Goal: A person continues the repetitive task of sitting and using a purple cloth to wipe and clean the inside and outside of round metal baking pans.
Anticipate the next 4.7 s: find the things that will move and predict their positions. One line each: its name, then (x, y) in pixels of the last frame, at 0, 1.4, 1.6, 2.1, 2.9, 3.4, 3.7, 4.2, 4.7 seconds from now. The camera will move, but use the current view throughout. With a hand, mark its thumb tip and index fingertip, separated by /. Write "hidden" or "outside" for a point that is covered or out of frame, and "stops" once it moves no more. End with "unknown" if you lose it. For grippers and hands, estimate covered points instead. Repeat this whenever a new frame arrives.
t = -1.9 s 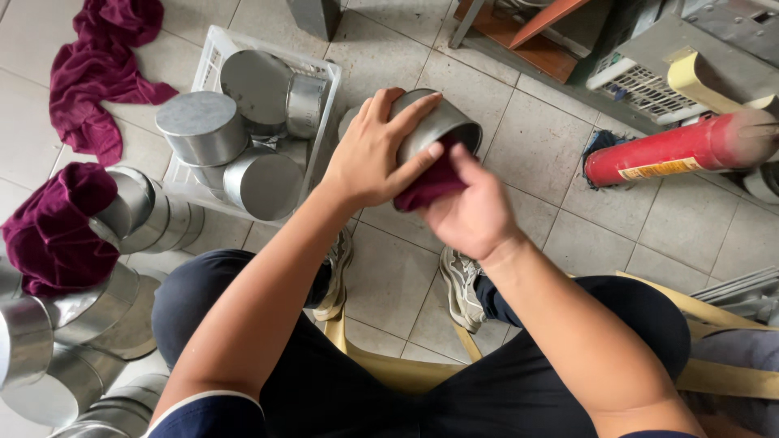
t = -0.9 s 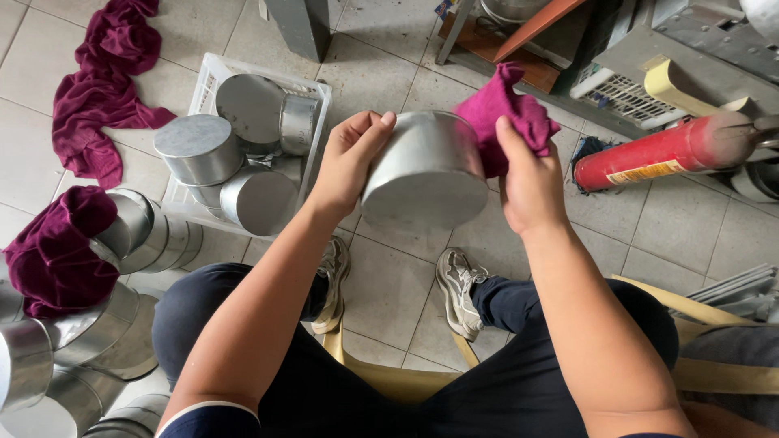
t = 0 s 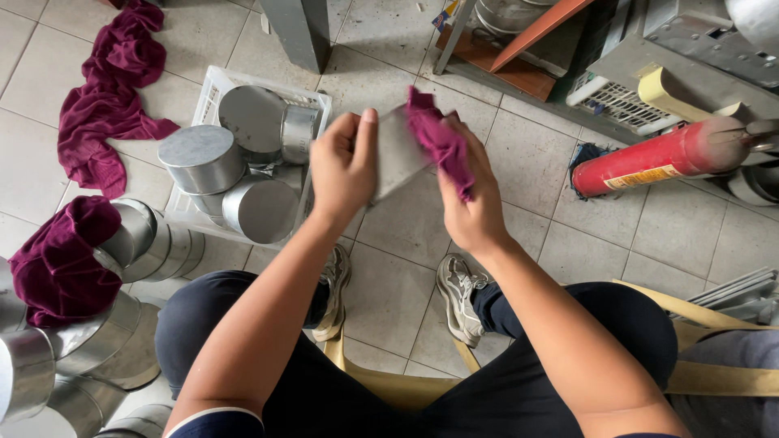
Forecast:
round metal baking pan: (399, 152) (395, 149) (416, 147) (416, 139) (425, 174) (417, 160) (420, 160) (421, 185) (401, 163)
purple wiping cloth: (441, 140) (436, 132) (388, 175) (388, 180) (452, 133) (474, 140) (458, 218) (479, 141) (439, 132)
left hand: (367, 113)/(373, 144) (338, 116)/(363, 134) (367, 141)/(351, 129) (344, 122)/(368, 142) (380, 135)/(395, 168) (364, 125)/(370, 161) (347, 121)/(361, 151) (395, 131)/(387, 173) (370, 123)/(364, 169)
right hand: (442, 162)/(440, 127) (413, 186)/(420, 136) (371, 238)/(360, 189) (383, 245)/(357, 205) (455, 146)/(442, 141) (479, 121)/(457, 126) (473, 148)/(454, 159) (457, 135)/(458, 142) (435, 151)/(436, 106)

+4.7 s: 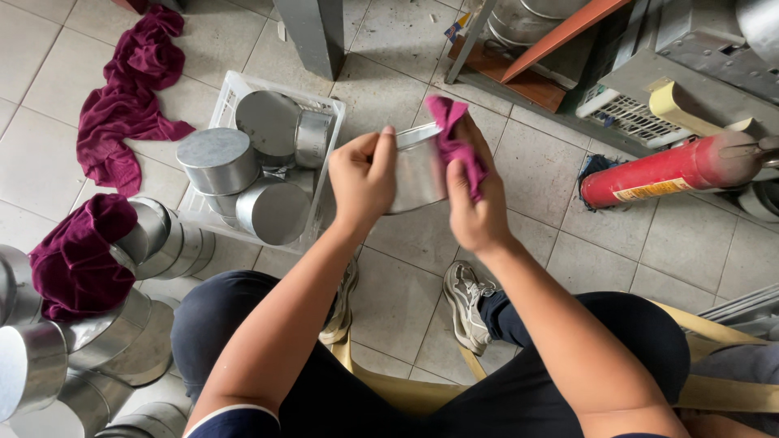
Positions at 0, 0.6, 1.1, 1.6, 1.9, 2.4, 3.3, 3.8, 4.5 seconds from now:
round metal baking pan: (416, 170) (413, 166) (395, 161) (395, 162) (388, 153) (399, 157) (434, 173) (388, 143) (394, 165)
purple wiping cloth: (455, 141) (481, 152) (436, 146) (440, 144) (413, 166) (452, 140) (508, 147) (411, 151) (431, 141)
left hand: (388, 131)/(380, 174) (380, 126)/(365, 169) (362, 121)/(358, 155) (362, 121)/(358, 156) (360, 117)/(354, 150) (360, 115)/(359, 139) (410, 134)/(415, 135) (355, 97)/(357, 147) (375, 119)/(369, 151)
right hand: (452, 160)/(453, 115) (503, 135)/(488, 145) (427, 199)/(419, 174) (452, 186)/(444, 146) (421, 226)/(411, 192) (433, 205)/(426, 159) (479, 127)/(463, 175) (413, 213)/(396, 176) (430, 195)/(423, 149)

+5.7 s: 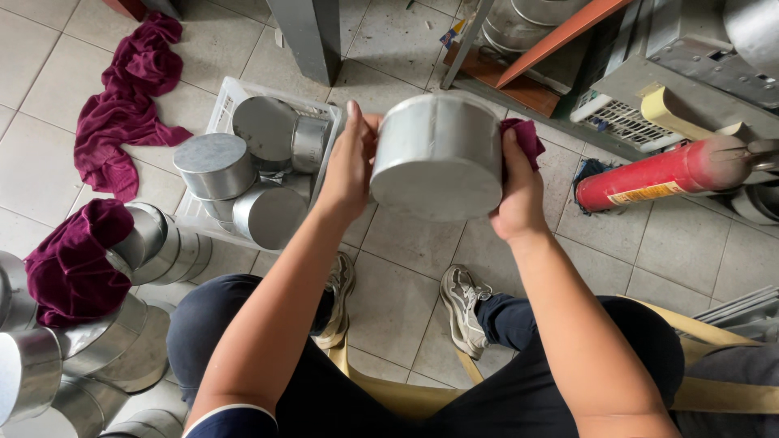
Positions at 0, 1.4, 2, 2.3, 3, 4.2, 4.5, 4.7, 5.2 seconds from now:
round metal baking pan: (437, 158) (384, 150) (384, 141) (399, 156) (425, 172) (398, 160) (377, 146) (387, 151) (400, 156)
purple wiping cloth: (523, 140) (418, 148) (434, 150) (441, 141) (506, 146) (442, 138) (411, 155) (451, 148) (494, 142)
left hand: (349, 114)/(394, 140) (356, 105)/(357, 143) (335, 104)/(343, 135) (363, 115)/(367, 145) (392, 125)/(402, 130) (374, 115)/(373, 149) (347, 101)/(348, 135) (350, 104)/(351, 138) (359, 106)/(358, 140)
right hand: (506, 135)/(490, 146) (421, 201)/(408, 164) (443, 193)/(435, 157) (451, 174)/(442, 135) (481, 141)/(475, 144) (451, 166)/(447, 128) (419, 209)/(416, 175) (480, 146)/(456, 131) (524, 119)/(512, 119)

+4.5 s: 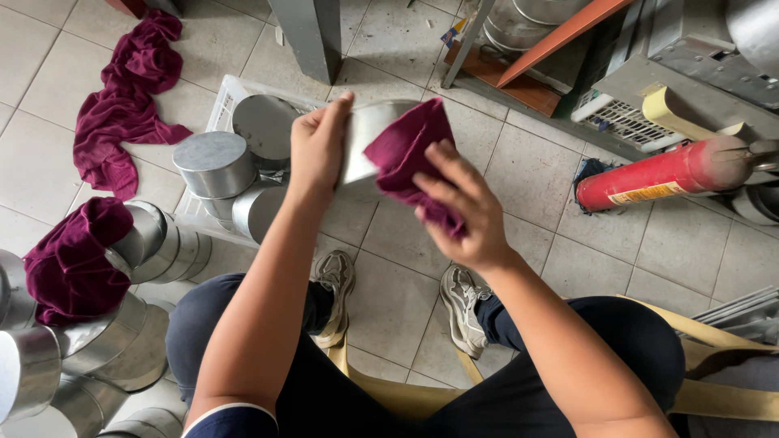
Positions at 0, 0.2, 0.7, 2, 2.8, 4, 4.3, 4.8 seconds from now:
round metal baking pan: (377, 146) (388, 151) (401, 156) (399, 167) (400, 154) (398, 132) (434, 157) (425, 155)
purple wiping cloth: (411, 156) (452, 149) (495, 142) (449, 147) (447, 129) (402, 180) (393, 165) (390, 178)
left hand: (348, 100)/(348, 135) (350, 103)/(351, 138) (360, 106)/(358, 140) (372, 116)/(368, 149) (353, 108)/(378, 131) (334, 102)/(361, 127) (372, 127)/(390, 129) (362, 121)/(379, 144)
right hand: (420, 209)/(416, 176) (481, 146)/(457, 131) (525, 119)/(513, 119) (439, 168)/(425, 133) (416, 190)/(426, 139) (400, 246)/(384, 207) (384, 234)/(366, 186) (381, 246)/(362, 200)

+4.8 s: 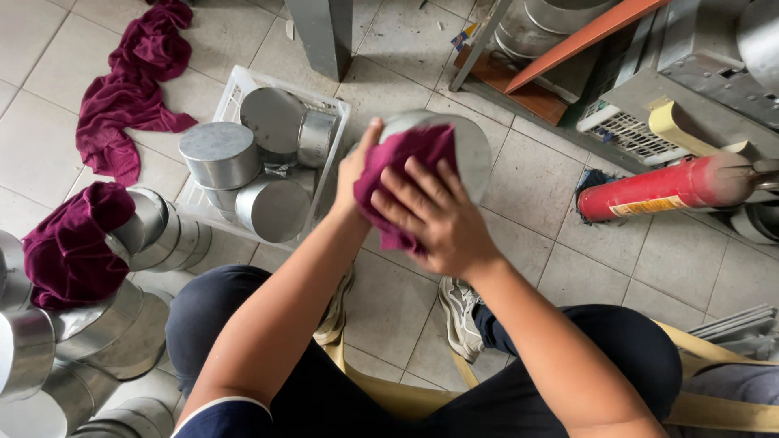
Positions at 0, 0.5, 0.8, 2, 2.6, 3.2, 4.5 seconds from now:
round metal baking pan: (436, 156) (418, 141) (434, 168) (428, 204) (431, 162) (440, 194) (411, 167)
purple wiping cloth: (402, 176) (412, 180) (435, 149) (442, 162) (470, 206) (497, 150) (486, 156)
left hand: (375, 117)/(391, 142) (365, 109)/(382, 134) (387, 120)/(402, 148) (410, 140)/(412, 175) (374, 117)/(398, 142) (422, 141)/(411, 179) (388, 120)/(380, 159)
right hand: (388, 244)/(372, 196) (405, 239)/(385, 196) (405, 207)/(407, 153) (432, 196)/(427, 159) (491, 160)/(467, 150) (486, 146)/(471, 168) (477, 142)/(474, 143)

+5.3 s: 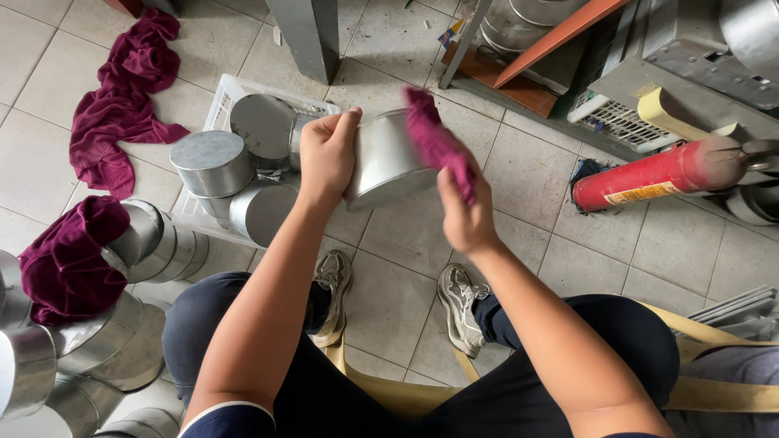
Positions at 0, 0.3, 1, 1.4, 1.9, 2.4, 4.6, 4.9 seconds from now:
round metal baking pan: (392, 158) (410, 174) (419, 128) (373, 137) (366, 147) (363, 147) (342, 164) (342, 164)
purple wiping cloth: (437, 141) (477, 152) (478, 153) (479, 147) (465, 176) (458, 179) (433, 189) (431, 183)
round metal baking pan: (213, 163) (213, 163) (213, 163) (213, 163) (213, 163) (213, 163) hidden (275, 128)
left hand: (355, 114)/(355, 145) (359, 117)/(368, 136) (435, 131)/(367, 61) (411, 149)/(357, 82) (395, 178)/(374, 116) (391, 181)/(374, 121) unknown
right hand: (441, 173)/(426, 151) (461, 153)/(447, 150) (484, 122)/(467, 113) (502, 129)/(495, 122) (464, 168)/(468, 177) (458, 172)/(461, 178) (431, 182)/(441, 183) (432, 174)/(449, 185)

